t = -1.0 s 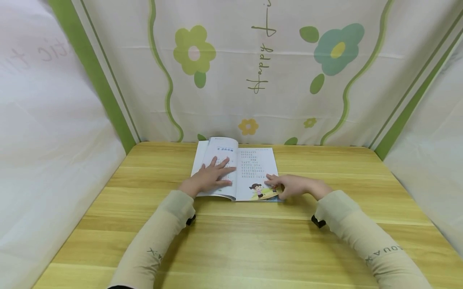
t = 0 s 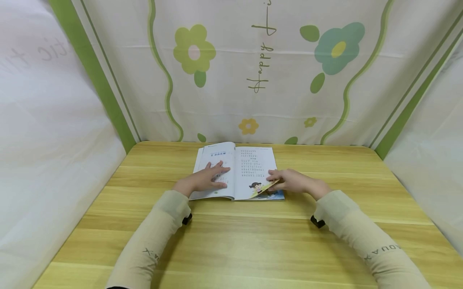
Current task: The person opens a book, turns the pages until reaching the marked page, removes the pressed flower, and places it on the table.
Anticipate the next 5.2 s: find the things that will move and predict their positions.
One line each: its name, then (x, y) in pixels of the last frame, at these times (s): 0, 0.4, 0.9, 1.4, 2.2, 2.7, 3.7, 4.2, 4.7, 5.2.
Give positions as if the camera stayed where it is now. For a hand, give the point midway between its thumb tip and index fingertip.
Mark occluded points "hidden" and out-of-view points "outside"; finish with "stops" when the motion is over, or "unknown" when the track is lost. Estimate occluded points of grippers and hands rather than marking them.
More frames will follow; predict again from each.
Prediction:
right hand: (268, 186) (269, 164) (258, 159) (241, 171) (226, 186) (228, 189) (267, 195) (269, 193) (275, 189) (269, 172)

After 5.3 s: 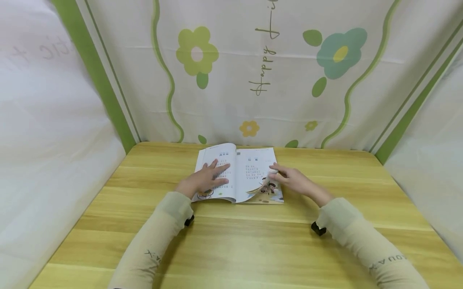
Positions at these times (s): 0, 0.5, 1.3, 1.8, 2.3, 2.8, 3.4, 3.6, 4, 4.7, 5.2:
right hand: (270, 170) (274, 160) (246, 171) (237, 178) (230, 183) (226, 188) (230, 183) (237, 179) (255, 171) (266, 172) (268, 177)

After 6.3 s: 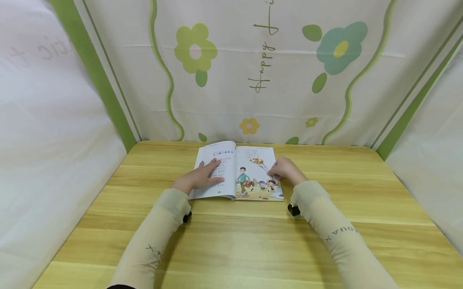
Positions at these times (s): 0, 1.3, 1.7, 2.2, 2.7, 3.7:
orange pressed flower: (260, 164) (270, 155) (286, 158) (297, 159) (301, 162) (303, 166)
right hand: (271, 177) (276, 170) (288, 168) (304, 172) (308, 174) (310, 172)

